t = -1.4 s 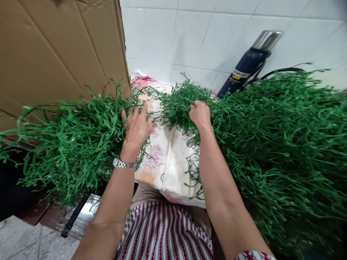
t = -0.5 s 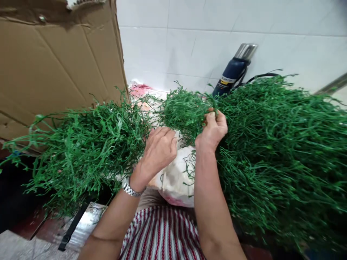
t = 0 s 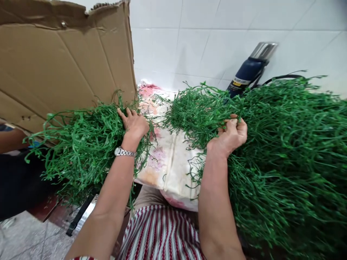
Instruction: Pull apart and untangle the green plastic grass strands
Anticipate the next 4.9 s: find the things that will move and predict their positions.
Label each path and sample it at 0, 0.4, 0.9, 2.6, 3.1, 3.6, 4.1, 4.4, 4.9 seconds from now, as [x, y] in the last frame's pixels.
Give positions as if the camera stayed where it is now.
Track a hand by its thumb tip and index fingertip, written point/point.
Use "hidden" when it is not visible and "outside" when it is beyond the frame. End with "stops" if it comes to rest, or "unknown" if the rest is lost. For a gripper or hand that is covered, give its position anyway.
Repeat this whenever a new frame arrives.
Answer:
bunch of green plastic grass strands: [211, 110] [207, 112] [184, 126] [160, 178] [194, 169] [192, 167] [194, 169] [188, 165] [186, 171]
left hand: [149, 123]/[141, 117] [160, 123]/[155, 118] unknown
right hand: [232, 119]/[234, 117] [224, 118]/[226, 115] [195, 136]/[194, 129] [179, 179]/[177, 177] [206, 160]/[204, 160] [203, 167]/[200, 165] [210, 166]/[209, 163] [198, 166]/[195, 169] [200, 176]/[200, 170]

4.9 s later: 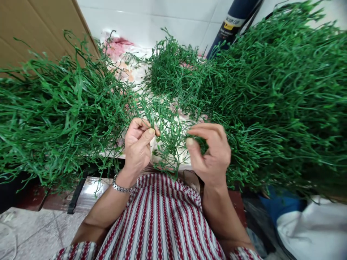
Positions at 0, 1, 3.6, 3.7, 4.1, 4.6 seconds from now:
bunch of green plastic grass strands: [171, 137] [186, 130] hidden [346, 124] [245, 132] [169, 160]
green plastic grass sprig: hidden [154, 106] [154, 31] outside hidden hidden
left hand: [157, 129]/[148, 126] [156, 130]/[150, 128] [149, 91]/[149, 88] [158, 77]/[164, 72] [171, 91]/[177, 92] [162, 145]/[162, 143]
right hand: [187, 140]/[186, 134] [201, 120]/[205, 116] unknown

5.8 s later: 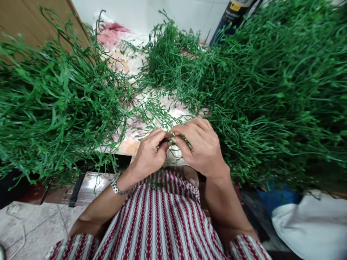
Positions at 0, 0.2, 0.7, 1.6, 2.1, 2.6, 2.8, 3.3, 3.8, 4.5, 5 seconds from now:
bunch of green plastic grass strands: [167, 148] [164, 142] [162, 140] [156, 155] [157, 157] [160, 155] [159, 155] [160, 153] [162, 159] [159, 162] [154, 159]
left hand: [168, 142]/[174, 140] [162, 134]/[164, 133] [158, 135]/[159, 134] [160, 142]/[161, 142] [162, 145]/[166, 145] [165, 148]/[169, 147] [163, 144]/[165, 145] [164, 146]/[168, 145] [169, 151]/[165, 156] [161, 153]/[159, 162] [161, 142]/[164, 145]
right hand: [177, 137]/[173, 132] [184, 134]/[181, 125] [181, 135]/[177, 132] [166, 146]/[163, 140] [171, 146]/[167, 144] [171, 147]/[169, 149] [169, 143]/[167, 140] [165, 145]/[166, 141] [171, 151]/[173, 150] [184, 159]/[185, 165] [302, 157]/[279, 150]

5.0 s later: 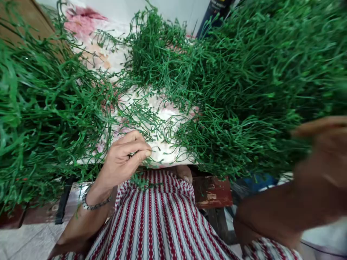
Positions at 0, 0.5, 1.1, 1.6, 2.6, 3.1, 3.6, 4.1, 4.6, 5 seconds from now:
bunch of green plastic grass strands: [144, 172] [153, 166] [159, 164] [160, 168] [155, 163] [153, 165] [156, 165] [158, 164] [156, 175] [147, 167]
left hand: [151, 151]/[154, 154] [163, 142]/[169, 141] [163, 149]/[163, 153] [164, 155]/[164, 163] [161, 142]/[167, 134] [162, 145]/[164, 138] [166, 149]/[166, 144] [161, 148]/[162, 147] [152, 140]/[151, 149] [149, 133]/[149, 138]
right hand: [303, 168]/[277, 159] [185, 155]/[181, 141] [168, 154]/[166, 151] [172, 157]/[170, 153] unknown

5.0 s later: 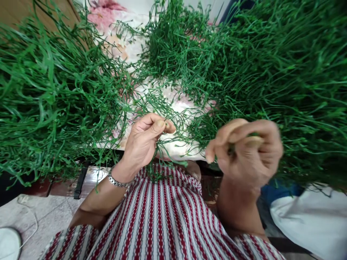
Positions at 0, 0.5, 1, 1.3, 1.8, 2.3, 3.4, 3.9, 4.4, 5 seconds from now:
bunch of green plastic grass strands: [162, 153] [167, 152] [176, 153] [179, 156] [180, 178] [175, 179] [171, 153] [171, 160] [172, 156] [173, 167]
left hand: [165, 121]/[165, 125] [177, 134]/[181, 129] [176, 149]/[176, 153] [180, 154]/[179, 162] [181, 174]/[180, 175] [170, 172]/[171, 172] [171, 137]/[166, 146] [174, 142]/[167, 153] [179, 150]/[168, 157] [181, 163]/[166, 172]
right hand: [242, 135]/[226, 138] [173, 153]/[174, 148] [182, 152]/[185, 151] [179, 160]/[182, 155] [189, 176]/[189, 183] [204, 175]/[197, 183] [171, 151]/[172, 150] [174, 160]/[179, 167] [173, 161]/[177, 156] [177, 168]/[186, 173]

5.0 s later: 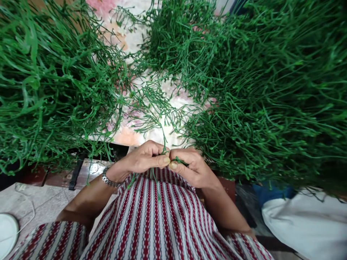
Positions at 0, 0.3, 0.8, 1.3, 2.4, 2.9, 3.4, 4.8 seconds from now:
bunch of green plastic grass strands: [165, 162] [162, 165] [163, 157] [165, 150] [160, 149] [168, 153] [164, 147] [181, 130]
left hand: [174, 159]/[158, 168] [169, 155]/[162, 163] [163, 138]/[159, 150] [175, 132]/[175, 138] [156, 122]/[160, 136] [168, 129]/[169, 143] [163, 118]/[166, 133] [161, 143]/[168, 146]
right hand: [169, 164]/[179, 170] [175, 157]/[176, 164] [192, 150]/[188, 158] [164, 150]/[169, 148] [214, 151]/[201, 149] unknown

